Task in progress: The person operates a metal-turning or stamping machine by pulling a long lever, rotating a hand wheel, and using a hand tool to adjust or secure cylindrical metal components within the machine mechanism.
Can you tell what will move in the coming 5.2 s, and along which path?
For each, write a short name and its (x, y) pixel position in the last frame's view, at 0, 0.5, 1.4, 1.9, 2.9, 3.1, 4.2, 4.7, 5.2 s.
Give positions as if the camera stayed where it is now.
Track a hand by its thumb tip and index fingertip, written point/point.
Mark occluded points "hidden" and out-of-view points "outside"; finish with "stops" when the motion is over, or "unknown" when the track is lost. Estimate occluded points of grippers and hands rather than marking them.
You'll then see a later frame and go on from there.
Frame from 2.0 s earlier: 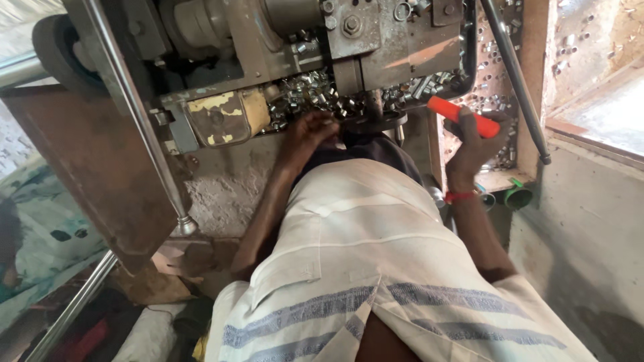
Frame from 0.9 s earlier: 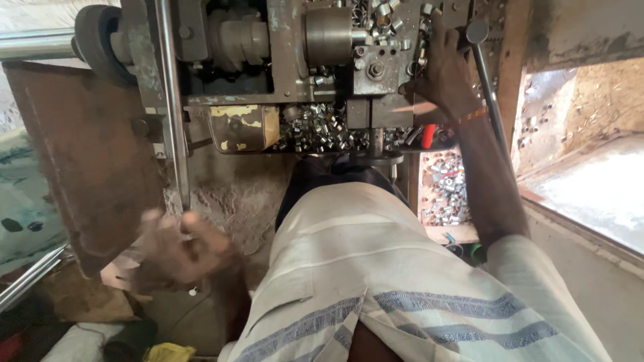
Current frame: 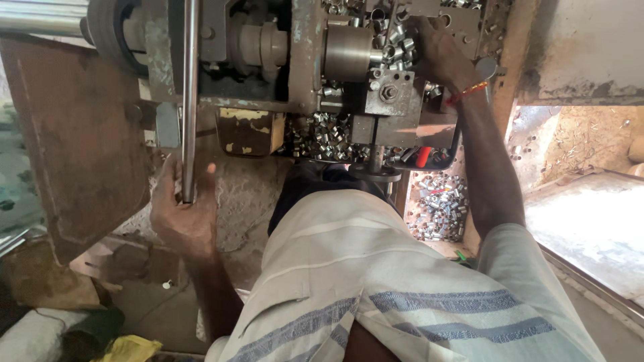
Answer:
long chrome lever with knob: (190, 99) (212, 118) stops
left hand: (211, 166)/(172, 157) (331, 177)/(325, 155) (362, 100)/(342, 81) (358, 94)/(350, 80) (354, 99)/(335, 73) (356, 102)/(330, 73) (363, 92)/(367, 73) (358, 99)/(357, 85) (357, 116)/(356, 101)
right hand: (414, 62)/(409, 23) (413, 54)/(401, 24) (395, 48)/(397, 24) (392, 43)/(385, 24) (398, 39)/(390, 27) (397, 43)/(387, 27) (416, 20)/(402, 21) (429, 6)/(409, 26) (490, 14)/(468, 21)

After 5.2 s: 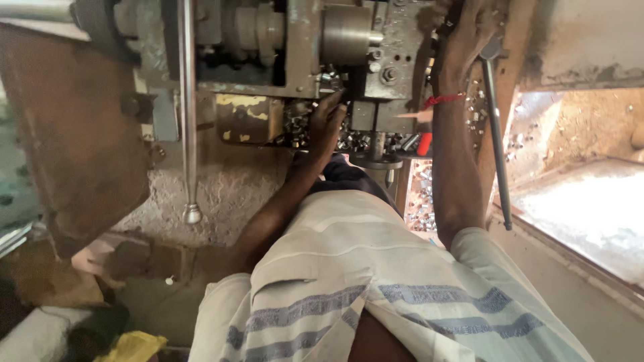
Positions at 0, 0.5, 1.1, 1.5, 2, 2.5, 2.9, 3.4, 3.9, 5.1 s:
left hand: (344, 106)/(343, 90) (354, 141)/(356, 135) (473, 127)/(473, 132) (452, 119)/(461, 131) (447, 101)/(464, 113) (443, 102)/(460, 114) (439, 103)/(457, 118) (441, 105)/(457, 114) (439, 111)/(448, 116) (438, 147)/(429, 134)
right hand: outside/(457, 6) (446, 54)/(457, 53) (457, 60)/(463, 47) (456, 65)/(468, 32) (452, 49)/(461, 39) (458, 77)/(458, 67) (453, 95)/(452, 69) (456, 97)/(457, 71) (451, 104)/(455, 78) (429, 148)/(440, 135)

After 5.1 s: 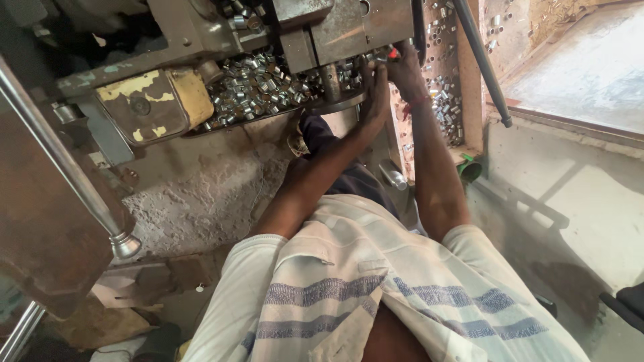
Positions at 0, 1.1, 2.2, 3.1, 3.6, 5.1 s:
left hand: (381, 57)/(370, 44) (320, 116)/(323, 102) (252, 114)/(252, 103) (255, 112)/(254, 101) (258, 104)/(255, 95) (258, 97)/(266, 95)
right hand: (377, 62)/(385, 41) outside outside outside outside (365, 38)/(364, 31)

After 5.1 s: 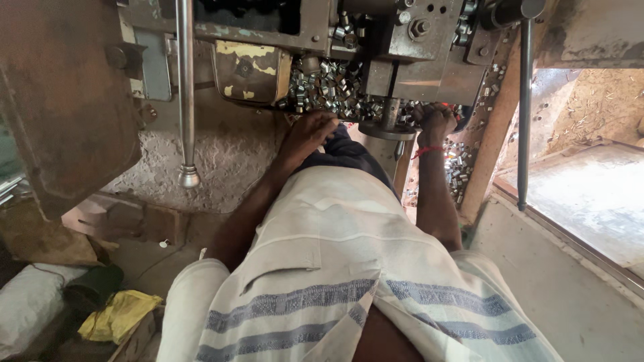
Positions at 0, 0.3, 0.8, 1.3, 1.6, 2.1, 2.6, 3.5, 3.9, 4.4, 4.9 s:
left hand: (338, 120)/(341, 120) (321, 105)/(327, 105) (311, 63)/(334, 70) (310, 49)/(335, 54) (307, 43)/(336, 40) (300, 66)/(327, 54) (304, 50)/(333, 46) (297, 61)/(319, 51) (305, 53)/(324, 53) (302, 65)/(320, 52) (291, 70)/(308, 56)
right hand: (432, 109)/(435, 103) (435, 126)/(438, 116) (334, 60)/(329, 21) (324, 48)/(328, 23) (321, 39)/(324, 15) (311, 61)/(321, 30) (325, 44)/(331, 25) (310, 76)/(319, 42) (325, 54)/(328, 40) (318, 52)/(327, 27) (318, 88)/(316, 65)

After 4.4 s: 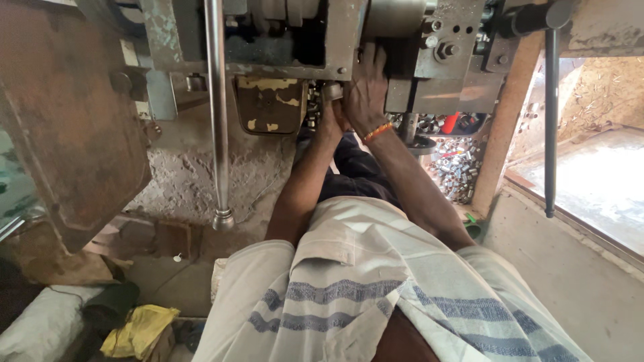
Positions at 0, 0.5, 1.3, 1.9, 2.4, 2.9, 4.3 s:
left hand: (329, 85)/(344, 69) (318, 91)/(333, 74) (267, 96)/(272, 89) (331, 88)/(342, 81) (332, 71)/(354, 73) (322, 80)/(342, 72) (334, 75)/(347, 77)
right hand: (347, 72)/(355, 47) (348, 108)/(346, 86) (349, 116)/(338, 90) (352, 70)/(351, 49) (341, 51)/(351, 33) (342, 79)/(356, 55) (345, 48)/(350, 46)

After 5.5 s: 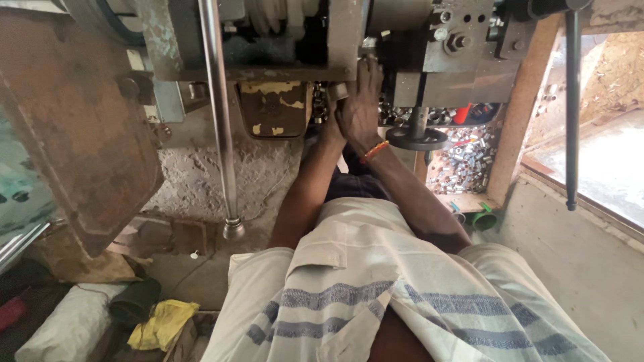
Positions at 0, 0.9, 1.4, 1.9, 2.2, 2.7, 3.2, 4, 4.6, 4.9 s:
long chrome lever with knob: (222, 113) (222, 113) (222, 113) (222, 113) (222, 113) (222, 113) (201, 76) (137, 25) (119, 37) (118, 32)
left hand: (340, 85)/(354, 74) (257, 110)/(267, 96) (274, 108)/(276, 101) (354, 147)/(360, 144) (436, 117)/(480, 135) (394, 251)/(396, 216) (176, 200)/(176, 174) (87, 155)/(21, 165) outside/(21, 168) outside
right hand: (342, 96)/(352, 63) (328, 141)/(317, 137) (339, 147)/(330, 137) (356, 185)/(354, 165) (388, 205)/(396, 183) (459, 182)/(463, 168) (417, 145)/(413, 155) (395, 139)/(405, 135) (399, 150)/(394, 151) (401, 137)/(402, 129)

